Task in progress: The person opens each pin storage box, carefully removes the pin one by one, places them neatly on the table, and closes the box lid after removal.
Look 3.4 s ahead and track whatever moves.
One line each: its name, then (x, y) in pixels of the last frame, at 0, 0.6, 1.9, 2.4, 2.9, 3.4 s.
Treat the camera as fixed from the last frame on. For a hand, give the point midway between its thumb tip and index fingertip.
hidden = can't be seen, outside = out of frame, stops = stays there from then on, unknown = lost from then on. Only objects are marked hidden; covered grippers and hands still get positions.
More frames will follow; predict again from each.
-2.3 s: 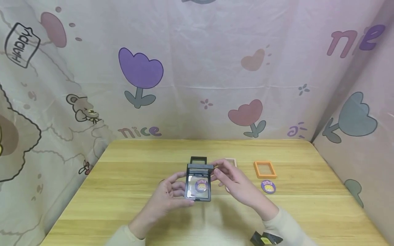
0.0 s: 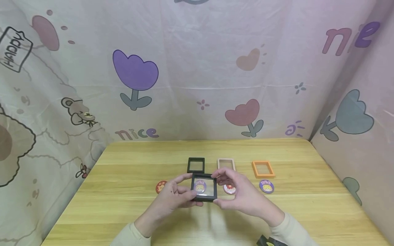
black hinged pin box: (204, 187) (203, 186) (199, 190) (171, 166) (165, 166) (165, 167)
left hand: (191, 185) (192, 185) (195, 193) (166, 168) (160, 168) (160, 169)
right hand: (209, 192) (208, 184) (201, 192) (203, 197) (205, 207) (206, 210)

